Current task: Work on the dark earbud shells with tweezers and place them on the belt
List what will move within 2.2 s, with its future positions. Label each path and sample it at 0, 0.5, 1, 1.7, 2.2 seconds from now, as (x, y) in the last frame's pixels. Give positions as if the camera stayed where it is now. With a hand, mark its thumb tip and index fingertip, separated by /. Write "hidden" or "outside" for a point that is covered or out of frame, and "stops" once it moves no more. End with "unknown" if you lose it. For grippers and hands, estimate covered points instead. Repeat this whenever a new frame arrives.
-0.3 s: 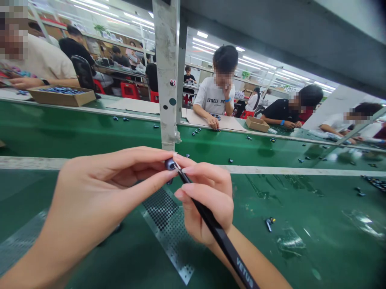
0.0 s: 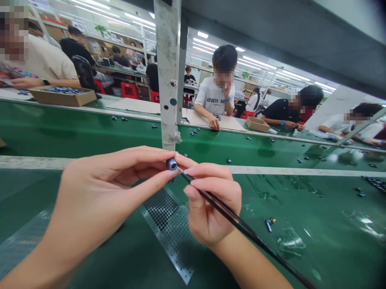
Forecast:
dark blue earbud shell: (172, 164) (172, 163) (172, 163) (172, 162) (109, 203)
black tweezers: (238, 222) (244, 218) (244, 216) (243, 211) (234, 190)
left hand: (173, 169)/(177, 157) (175, 168)/(176, 157) (174, 167)/(175, 157) (175, 168)/(178, 161) (103, 203)/(118, 199)
right hand: (188, 194)/(190, 187) (186, 187)/(191, 186) (186, 182)/(192, 187) (187, 180)/(194, 181) (188, 176)/(188, 175)

